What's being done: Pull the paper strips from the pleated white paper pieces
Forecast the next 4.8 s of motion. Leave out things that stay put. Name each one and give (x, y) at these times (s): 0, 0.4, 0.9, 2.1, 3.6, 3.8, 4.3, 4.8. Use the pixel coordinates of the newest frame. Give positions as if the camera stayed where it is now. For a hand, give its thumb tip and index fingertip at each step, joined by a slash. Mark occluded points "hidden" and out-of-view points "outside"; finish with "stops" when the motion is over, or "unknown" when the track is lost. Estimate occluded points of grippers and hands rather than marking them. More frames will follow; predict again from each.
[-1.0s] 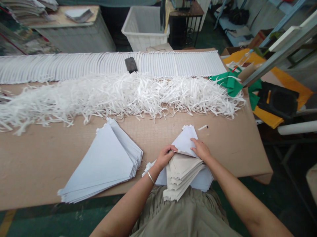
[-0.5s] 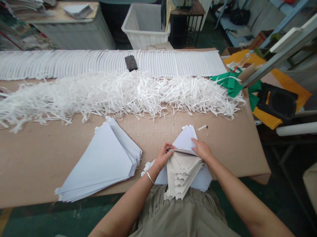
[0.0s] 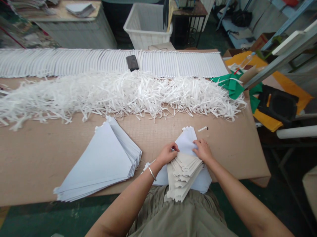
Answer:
left hand: (175, 153)/(178, 152) (174, 153)/(179, 152) (174, 153)/(178, 151) (177, 154)/(178, 152) (177, 154)/(180, 152) (177, 153)/(180, 152) (175, 155)/(178, 140) (179, 153)/(182, 153)

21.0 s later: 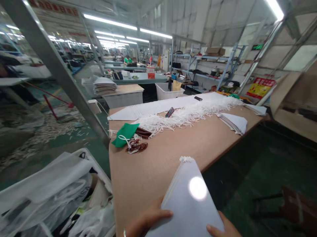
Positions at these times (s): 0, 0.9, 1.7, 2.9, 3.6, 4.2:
stack of white triangular pieces with beige backs: (187, 205) (181, 153) (180, 150) stops
left hand: (170, 216)/(176, 200) (174, 156)/(166, 154) (169, 147)/(173, 149) unknown
right hand: (209, 227)/(207, 213) (188, 147)/(186, 143) (183, 142)/(183, 144) (180, 140)/(178, 140) (181, 145)/(179, 143) (181, 144)/(179, 142)

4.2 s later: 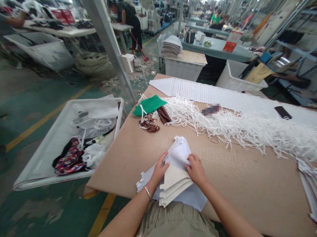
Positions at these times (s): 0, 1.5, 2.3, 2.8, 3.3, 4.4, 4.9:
left hand: (170, 162)/(169, 156) (168, 168)/(170, 155) (169, 163)/(169, 161) (169, 166)/(171, 165) unknown
right hand: (187, 166)/(186, 161) (188, 162)/(192, 156) (184, 164)/(185, 160) (186, 161)/(187, 156) (186, 159)/(184, 159) (187, 159)/(186, 155) (186, 163)/(186, 159)

